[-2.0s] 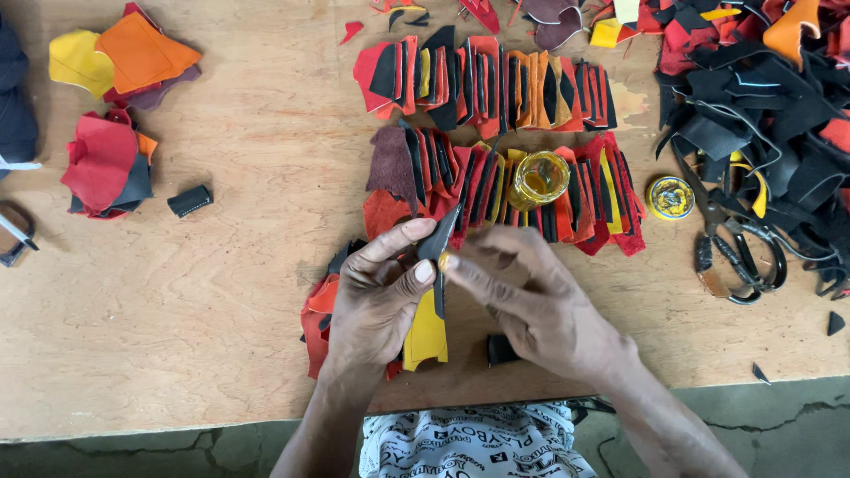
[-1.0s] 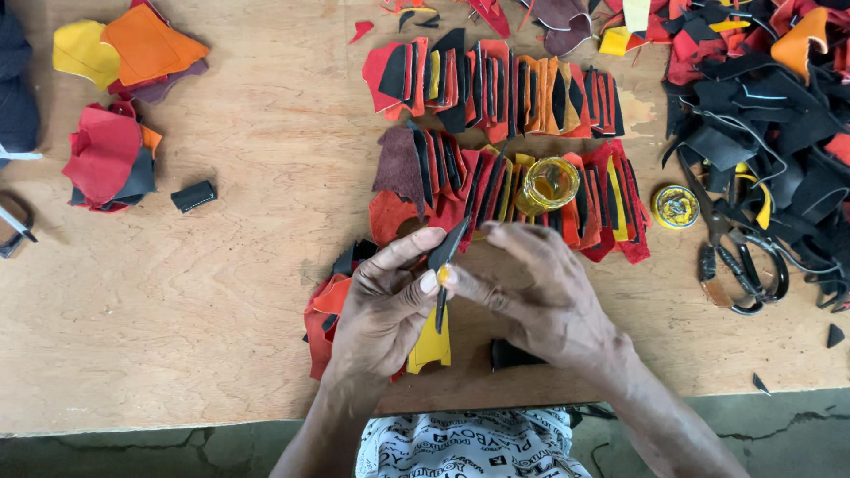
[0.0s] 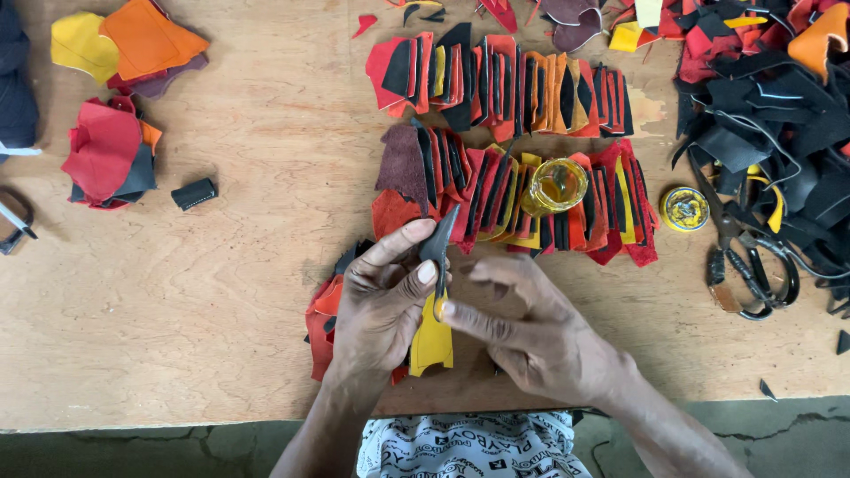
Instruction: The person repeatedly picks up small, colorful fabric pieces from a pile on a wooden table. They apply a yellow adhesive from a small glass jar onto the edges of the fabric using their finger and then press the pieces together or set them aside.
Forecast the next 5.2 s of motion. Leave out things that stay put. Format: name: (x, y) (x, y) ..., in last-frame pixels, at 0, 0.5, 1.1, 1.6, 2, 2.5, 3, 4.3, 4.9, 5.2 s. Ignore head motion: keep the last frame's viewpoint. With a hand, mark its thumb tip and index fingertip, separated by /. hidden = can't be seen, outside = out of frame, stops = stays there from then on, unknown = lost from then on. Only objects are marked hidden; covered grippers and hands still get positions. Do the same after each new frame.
black leather piece: (440, 251) (402, 163) (389, 61) (390, 51) (393, 59) stops
yellow leather piece: (432, 337) (432, 337) (432, 337) (432, 337) (432, 348) (458, 331) (463, 255) (455, 267) (447, 249) (443, 241)
left hand: (427, 272)/(426, 226) (387, 215)/(391, 185) (382, 76)/(388, 48) (389, 67)/(394, 39) (447, 323)/(427, 280) (456, 315)/(451, 296) (429, 234)/(423, 225) (450, 261)/(457, 210) (443, 250)/(447, 188) (440, 249)/(443, 179)
right hand: (490, 335)/(449, 318) (538, 299)/(530, 284) (556, 265)/(552, 234) (579, 244)/(590, 203) (590, 255)/(586, 196) (577, 247)/(569, 207) (596, 245)/(579, 201) (502, 322)/(488, 197) (487, 318)/(487, 204) (483, 318)/(475, 223)

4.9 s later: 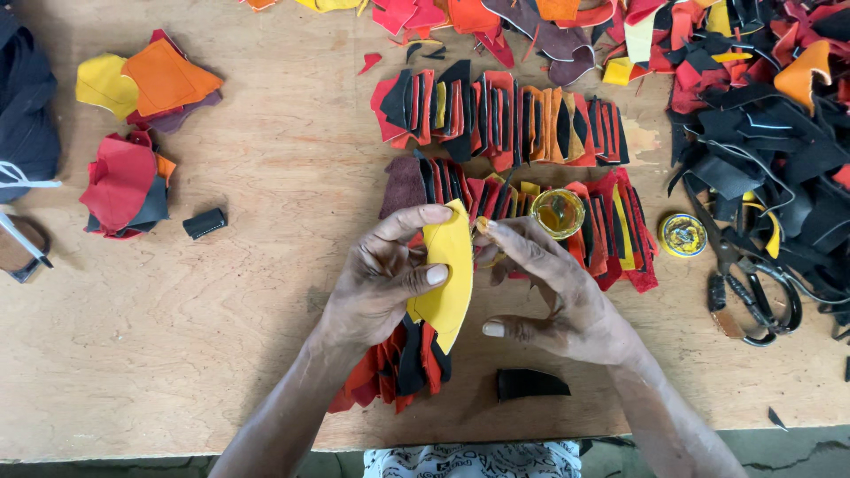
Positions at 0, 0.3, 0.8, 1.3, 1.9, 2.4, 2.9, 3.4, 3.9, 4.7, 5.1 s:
yellow leather piece: (448, 274) (442, 267) (424, 239) (425, 235) (438, 260) (444, 281) (448, 295) (448, 311) (455, 317) (393, 217) (368, 159)
left hand: (442, 274)/(446, 215) (440, 274)/(442, 207) (427, 252)/(417, 180) (428, 247)/(415, 176) (437, 272)/(436, 199) (442, 293)/(445, 218) (444, 306)/(452, 231) (444, 322)/(457, 247) (451, 328)/(466, 256) (404, 250)/(378, 174) (380, 198)/(377, 187)
right hand: (486, 340)/(483, 230) (482, 340)/(472, 249) (480, 330)/(456, 307) (495, 320)/(450, 314) (508, 287)/(471, 284) (521, 289)/(478, 272) (517, 303)/(486, 281) (507, 274)/(485, 233) (525, 283)/(493, 245) (477, 354)/(442, 342) (505, 284)/(498, 245)

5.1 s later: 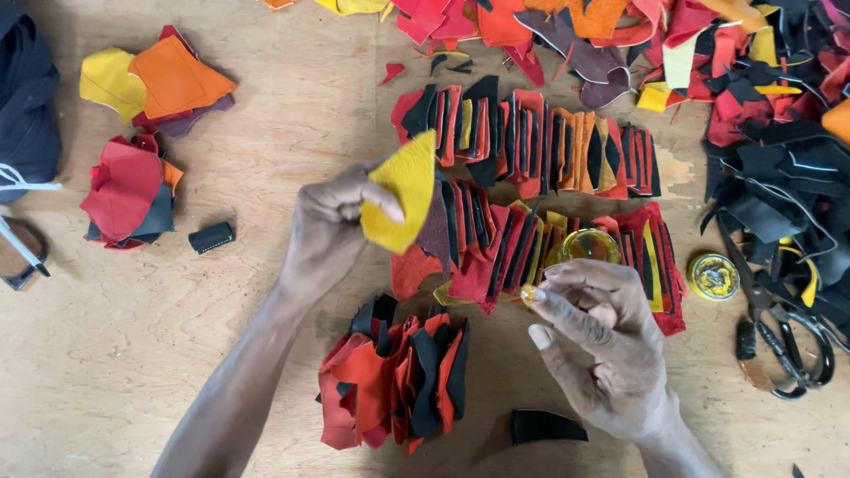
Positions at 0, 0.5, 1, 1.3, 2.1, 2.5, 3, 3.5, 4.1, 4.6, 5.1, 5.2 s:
yellow leather piece: (401, 193) (405, 161) (388, 134) (400, 127) (417, 125) (425, 125) (428, 119) (465, 130) (470, 139) (461, 129) stops
row of red, black and orange leather pieces: (538, 143) (538, 143) (538, 143) (538, 143) (538, 143) (538, 143) (554, 138) (592, 138) (596, 144) (596, 137) stops
left hand: (404, 224)/(404, 216) (385, 197)/(426, 199) (360, 165)/(387, 148) (402, 131)/(399, 113) (421, 134)/(408, 99) (416, 136)/(439, 99) (417, 130)/(459, 103) (459, 135)/(495, 105) (458, 137)/(482, 92) (476, 141)/(507, 98) (459, 377)/(441, 314) (472, 407)/(440, 329)
right hand: (538, 331)/(539, 295) (533, 321)/(532, 287) (534, 328)/(529, 284) (531, 329)/(525, 285) (581, 296)/(589, 243) (611, 161)/(612, 87) (537, 176)/(513, 102) (581, 179)/(567, 96) (602, 163)/(598, 85) (659, 146)/(684, 55) (518, 365)/(521, 290) (491, 386)/(486, 308)

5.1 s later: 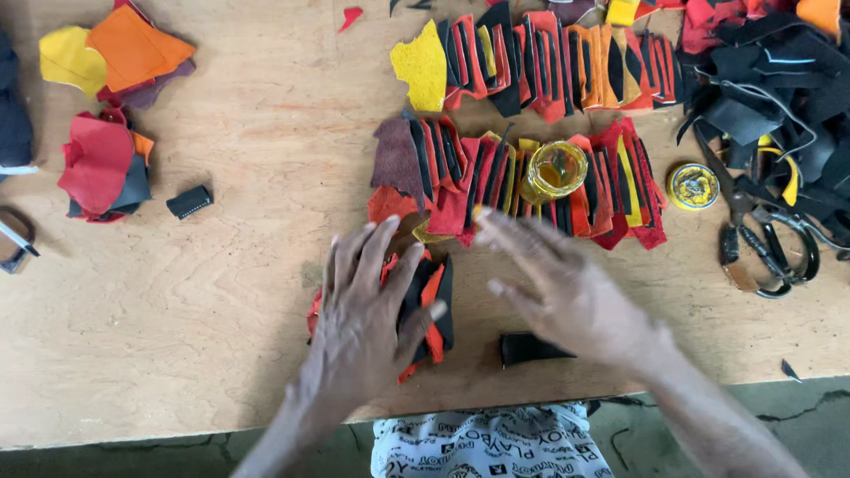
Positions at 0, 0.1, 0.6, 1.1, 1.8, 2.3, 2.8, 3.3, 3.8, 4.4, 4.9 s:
orange-red leather piece: (433, 309) (433, 309) (433, 309) (453, 314) (435, 270) (445, 256) (463, 330) (470, 331) (484, 305) (480, 242) (491, 250)
black triangular leather piece: (446, 300) (446, 300) (446, 300) (466, 315) (496, 264) (494, 252) (516, 256) (506, 261) (519, 257) stops
left hand: (437, 304)/(415, 245) (454, 333)/(416, 262) (450, 319)/(431, 270) (447, 309)/(438, 296) (410, 245)/(400, 221) (428, 245)/(422, 215) (462, 309)/(466, 286) (462, 312)/(462, 296) (476, 294)/(487, 258) (487, 260)/(484, 212) (476, 267)/(481, 203)
right hand: (494, 289)/(487, 209) (472, 314)/(458, 235) (472, 310)/(456, 239) (477, 316)/(455, 245) (508, 277)/(533, 194) (510, 269)/(532, 189) (531, 268)/(562, 201) (527, 271)/(529, 223) (578, 234)/(558, 168) (599, 236)/(577, 187) (533, 310)/(554, 191)

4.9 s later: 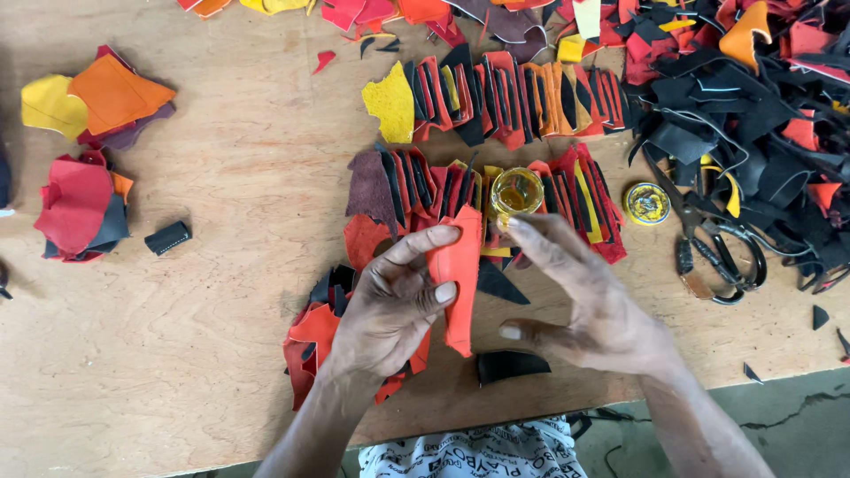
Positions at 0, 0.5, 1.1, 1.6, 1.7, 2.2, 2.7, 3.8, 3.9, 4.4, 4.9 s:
orange-red leather piece: (457, 276) (452, 282) (409, 259) (399, 269) (400, 277) (397, 291) (406, 297) (376, 120) (377, 116) (385, 106) (387, 103)
left hand: (445, 293)/(447, 235) (442, 297)/(448, 237) (416, 270)/(415, 212) (418, 268)/(416, 214) (418, 277)/(421, 219) (421, 297)/(425, 232) (427, 312)/(435, 243) (380, 169)/(385, 148) (386, 147)/(384, 130) (391, 131)/(388, 111) (412, 136)/(418, 120)
right hand: (502, 331)/(506, 220) (492, 335)/(489, 226) (485, 348)/(446, 317) (488, 353)/(439, 346) (501, 324)/(452, 307) (524, 306)/(462, 271) (516, 253)/(473, 213) (531, 237)/(531, 194) (535, 231)/(534, 189) (542, 218)/(544, 177) (553, 242)/(544, 178)

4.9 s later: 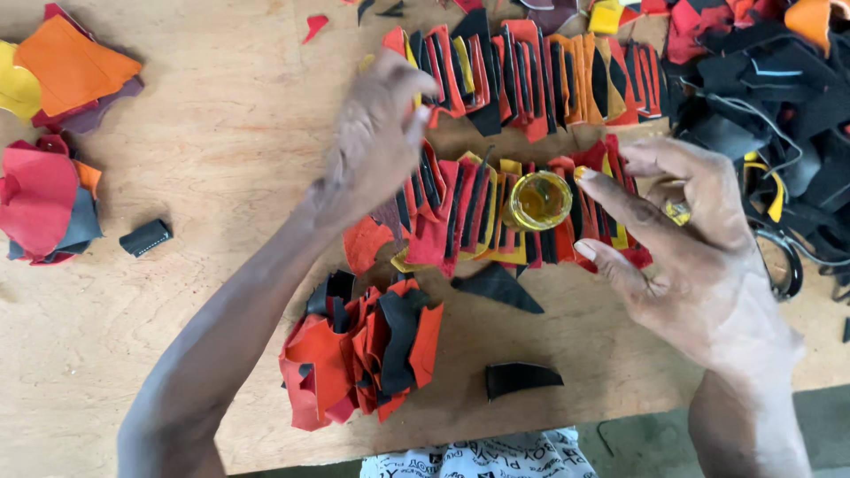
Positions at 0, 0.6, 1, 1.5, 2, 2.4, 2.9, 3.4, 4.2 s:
black triangular leather piece: (498, 287) (525, 305) (526, 326) (487, 263) (507, 261) (509, 263) (515, 276) (523, 275) (508, 233)
left hand: (422, 110)/(430, 92) (488, 296)/(511, 279) (504, 306)/(524, 301) (473, 246)/(486, 220) (481, 247)/(493, 173) (484, 238)/(490, 157) (487, 254)/(499, 171) (487, 249)/(503, 163) (488, 251)/(474, 109)
right hand: (589, 255)/(589, 184) (578, 253)/(544, 200) (590, 246)/(551, 196) (601, 258)/(594, 217) (534, 322)/(571, 192) (536, 322)/(559, 173) (532, 324)/(554, 176) (524, 325)/(535, 188) (503, 325)/(516, 227)

